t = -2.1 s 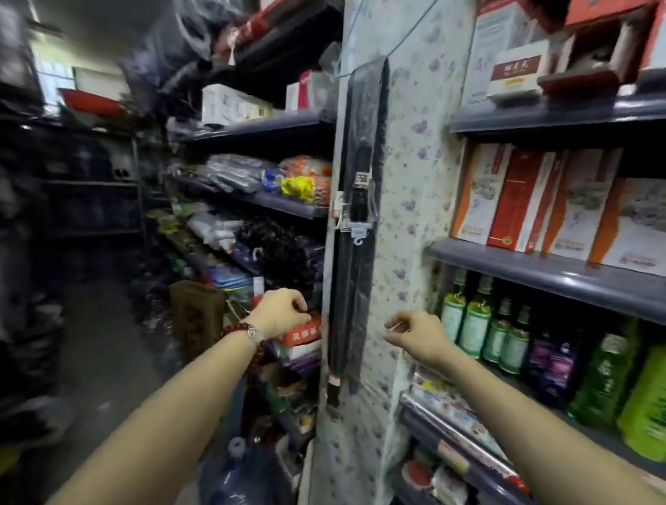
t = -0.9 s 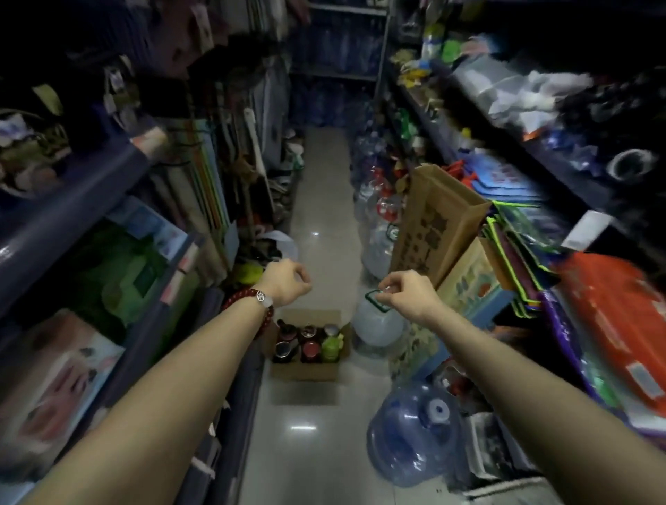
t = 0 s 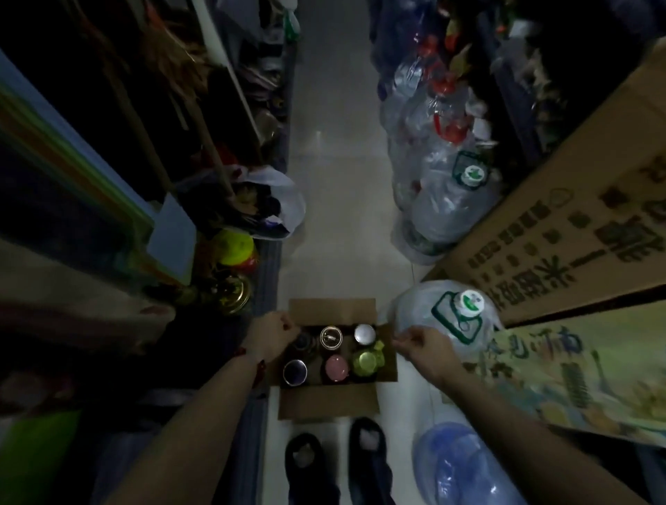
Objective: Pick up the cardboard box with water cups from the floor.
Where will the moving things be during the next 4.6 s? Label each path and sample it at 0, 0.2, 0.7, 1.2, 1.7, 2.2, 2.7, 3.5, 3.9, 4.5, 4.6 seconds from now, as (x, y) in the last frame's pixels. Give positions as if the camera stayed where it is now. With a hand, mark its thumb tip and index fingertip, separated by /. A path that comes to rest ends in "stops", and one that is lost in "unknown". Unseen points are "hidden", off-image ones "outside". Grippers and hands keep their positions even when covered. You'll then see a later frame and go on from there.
open cardboard box: (331, 359) (331, 359) (332, 358) (333, 359) (335, 365) (334, 361) (355, 367) outside outside hidden hidden
clear leaf-print bottle with black and orange lid: (302, 340) (302, 340) (302, 340) (301, 341) (305, 346) (302, 335) (306, 319) outside outside hidden hidden
gold thermos: (331, 337) (331, 337) (331, 337) (331, 337) (337, 345) (342, 328) (368, 327) outside outside hidden hidden
dark navy thermos: (295, 372) (295, 372) (295, 372) (294, 374) (296, 379) (287, 373) (275, 372) outside outside hidden hidden
red bottle with black label: (336, 368) (336, 368) (336, 368) (337, 368) (340, 374) (344, 365) (366, 386) outside outside hidden hidden
clear bottle with silver lid: (364, 334) (364, 334) (364, 334) (365, 333) (370, 338) (385, 324) (442, 337) outside hidden hidden hidden
lime green bottle: (366, 362) (366, 362) (366, 362) (367, 361) (369, 366) (384, 360) (429, 391) outside outside hidden hidden
left hand: (298, 329)/(296, 333) (296, 332)/(292, 333) (290, 337)/(263, 325) (286, 337)/(285, 335) (281, 339)/(281, 343) (269, 321)/(267, 326) (271, 289)/(265, 299) outside outside unknown
right hand: (393, 343)/(399, 350) (382, 339)/(388, 345) (381, 346)/(393, 351) (387, 340)/(384, 349) (387, 345)/(383, 358) (408, 335)/(408, 356) (486, 359)/(481, 385) outside unknown

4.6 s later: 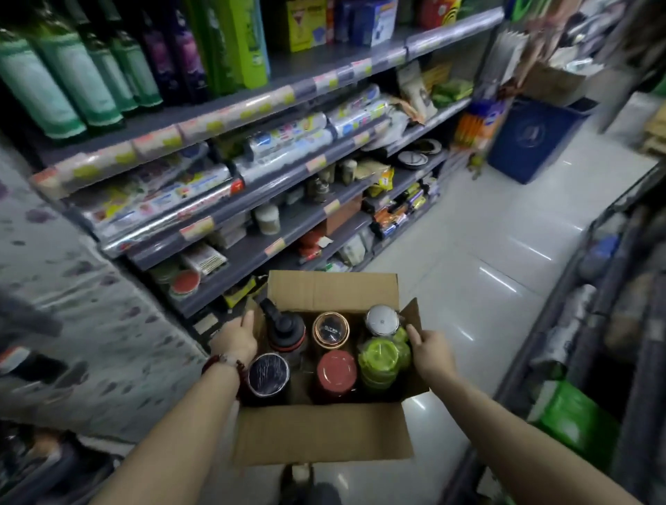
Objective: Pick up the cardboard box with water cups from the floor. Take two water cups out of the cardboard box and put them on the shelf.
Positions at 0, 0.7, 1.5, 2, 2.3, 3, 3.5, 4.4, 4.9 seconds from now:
open cardboard box: (327, 367) (407, 255) (375, 236) (340, 305) (328, 356) (327, 456) (319, 468) stops
clear leaf-print bottle with black and orange lid: (286, 332) (383, 223) (349, 227) (323, 324) (324, 395) (336, 500) (330, 504) stops
gold thermos: (330, 330) (411, 225) (362, 212) (316, 295) (303, 361) (311, 477) (307, 485) (307, 488) (310, 490)
dark navy thermos: (267, 375) (369, 252) (362, 254) (355, 336) (362, 389) (362, 477) (352, 485) stops
red bottle with black label: (336, 373) (412, 259) (379, 235) (342, 299) (329, 350) (326, 449) (321, 459) stops
clear bottle with silver lid: (382, 321) (445, 225) (375, 198) (309, 268) (281, 330) (282, 451) (281, 462) stops
lime green bottle: (381, 360) (444, 251) (393, 215) (337, 270) (311, 320) (303, 431) (300, 444) stops
left hand: (246, 310)/(248, 326) (357, 209)/(352, 226) (322, 235)/(323, 251) (309, 353)/(318, 357) (327, 440)/(333, 433) outside outside outside (327, 491)/outside
right hand: (410, 326)/(414, 354) (466, 225)/(466, 243) (392, 187)/(399, 197) (317, 250)/(318, 253) (282, 306)/(298, 303) (273, 428)/(286, 417) (274, 441)/(285, 431) (273, 450)/(260, 449) (313, 492)/(303, 503)

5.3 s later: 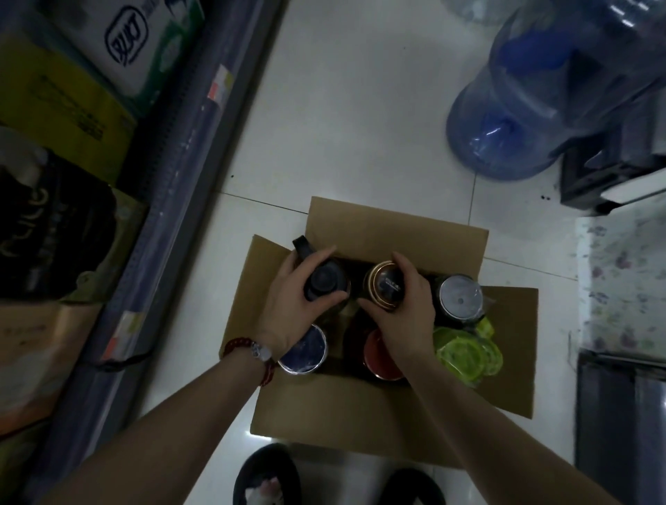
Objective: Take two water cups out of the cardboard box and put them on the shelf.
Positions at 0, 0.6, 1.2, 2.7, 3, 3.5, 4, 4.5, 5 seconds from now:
clear leaf-print bottle with black and orange lid: (326, 282) (363, 265) hidden hidden hidden hidden hidden hidden hidden
gold thermos: (384, 285) (435, 269) hidden hidden hidden hidden hidden hidden hidden
left hand: (345, 292)/(336, 245) (392, 264)/(371, 231) unknown
right hand: (361, 301)/(393, 254) (397, 289)/(445, 250) unknown

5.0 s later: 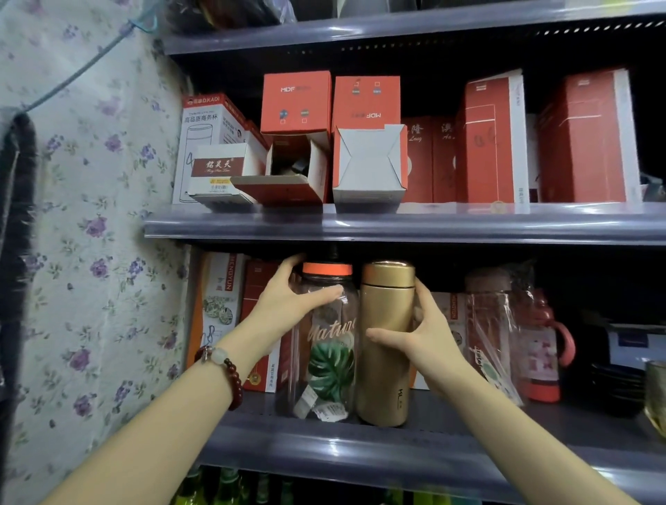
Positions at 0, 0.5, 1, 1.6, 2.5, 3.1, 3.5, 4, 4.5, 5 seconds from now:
clear leaf-print bottle with black and orange lid: (325, 342) (325, 343) (323, 339) (341, 333) stops
gold thermos: (386, 343) (384, 341) (379, 338) (394, 322) stops
left hand: (344, 290)/(314, 250) (335, 369)/(300, 299) (350, 363)/(295, 310) (329, 377)/(281, 327) unknown
right hand: (366, 335)/(401, 273) (371, 372)/(402, 299) (360, 382)/(407, 307) (363, 383)/(395, 315) unknown

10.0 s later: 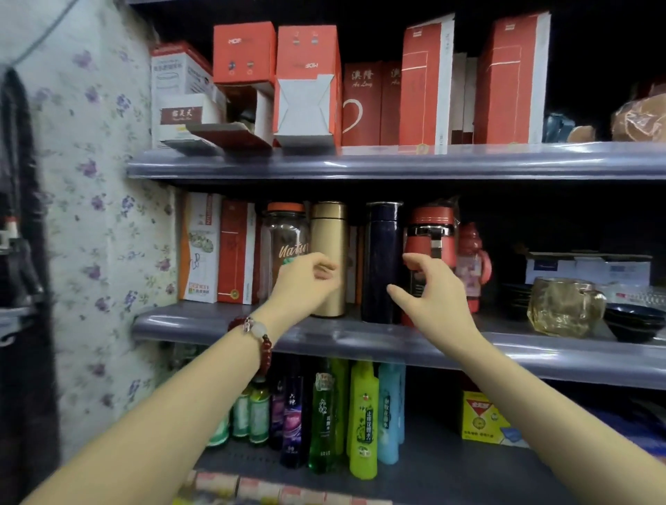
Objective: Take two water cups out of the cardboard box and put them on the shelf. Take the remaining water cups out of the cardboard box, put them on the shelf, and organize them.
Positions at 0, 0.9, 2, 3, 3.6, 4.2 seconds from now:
left hand: (339, 279)/(339, 268) outside outside outside outside outside
right hand: (389, 287)/(403, 254) outside outside outside outside outside

